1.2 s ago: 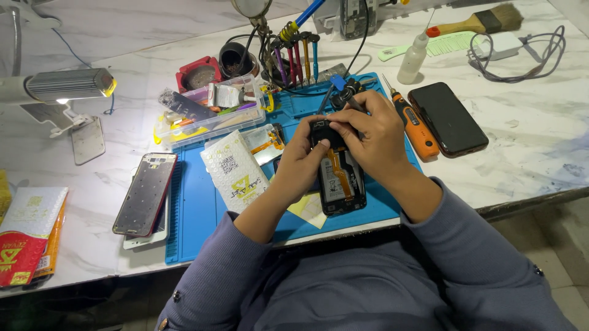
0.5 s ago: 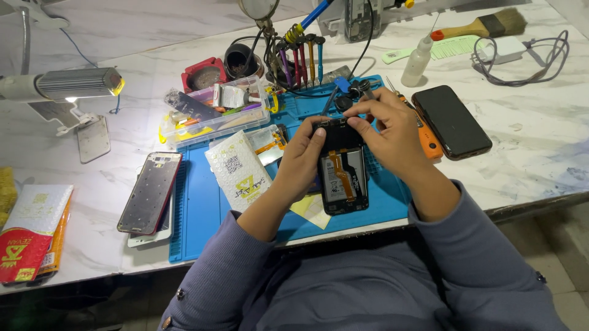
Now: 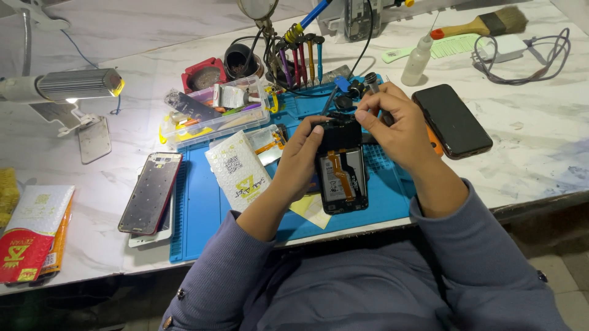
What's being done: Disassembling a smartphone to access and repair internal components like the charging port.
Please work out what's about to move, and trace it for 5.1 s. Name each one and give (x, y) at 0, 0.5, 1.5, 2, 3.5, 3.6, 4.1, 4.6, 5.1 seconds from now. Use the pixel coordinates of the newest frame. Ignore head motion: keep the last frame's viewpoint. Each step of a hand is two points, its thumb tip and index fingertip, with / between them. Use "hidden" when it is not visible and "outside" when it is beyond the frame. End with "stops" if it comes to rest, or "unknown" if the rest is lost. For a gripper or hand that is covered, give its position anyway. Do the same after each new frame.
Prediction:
opened black smartphone: (341, 167) (342, 167) (340, 167) (339, 168) (330, 171) (330, 171) (327, 174) stops
silver precision screwdriver: (379, 99) (367, 97) (367, 97) (369, 97) (351, 115) stops
left hand: (316, 130)/(333, 125) (315, 128)/(332, 124) (320, 127)/(331, 127) (322, 129)/(329, 128) (331, 135)/(331, 142) (329, 133)/(329, 141) (327, 134)/(327, 138) (325, 132)/(326, 138) (321, 128)/(322, 137)
right hand: (358, 110)/(358, 112) (348, 115)/(356, 120) (349, 111)/(351, 113) (359, 103)/(356, 116) (344, 129)/(357, 143) (349, 127)/(353, 143) (349, 127)/(349, 142) (350, 126)/(350, 143) (350, 120)/(346, 141)

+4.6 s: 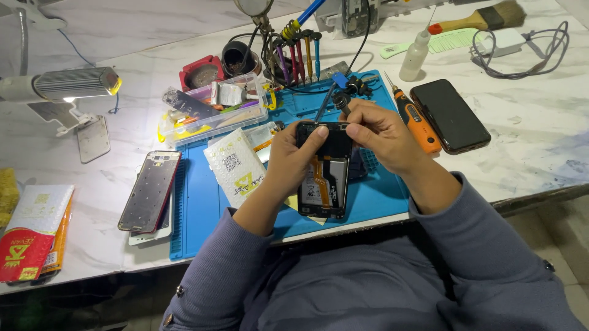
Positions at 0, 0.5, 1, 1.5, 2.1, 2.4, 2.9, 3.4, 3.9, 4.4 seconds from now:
opened black smartphone: (324, 170) (322, 166) (303, 152) (272, 137) (277, 141) (278, 142) (280, 143) (296, 156) (316, 172) (317, 172)
silver precision screwdriver: (348, 112) (346, 112) (352, 111) (335, 124) (334, 124) (335, 124) (335, 123) (365, 97) (375, 89) (371, 91)
left hand: (322, 128)/(324, 134) (319, 124)/(319, 134) (297, 107)/(299, 121) (262, 90)/(266, 107) (265, 95)/(270, 111) (267, 96)/(271, 111) (271, 98)/(274, 113) (296, 112)/(293, 124) (320, 126)/(316, 130) (318, 126)/(315, 130)
right hand: (347, 122)/(347, 139) (347, 116)/(343, 137) (346, 120)/(348, 81) (328, 139)/(331, 100) (331, 140)/(327, 104) (331, 140)/(328, 105) (331, 139)/(327, 105) (353, 110)/(381, 62) (365, 95)/(401, 55) (361, 95)/(393, 58)

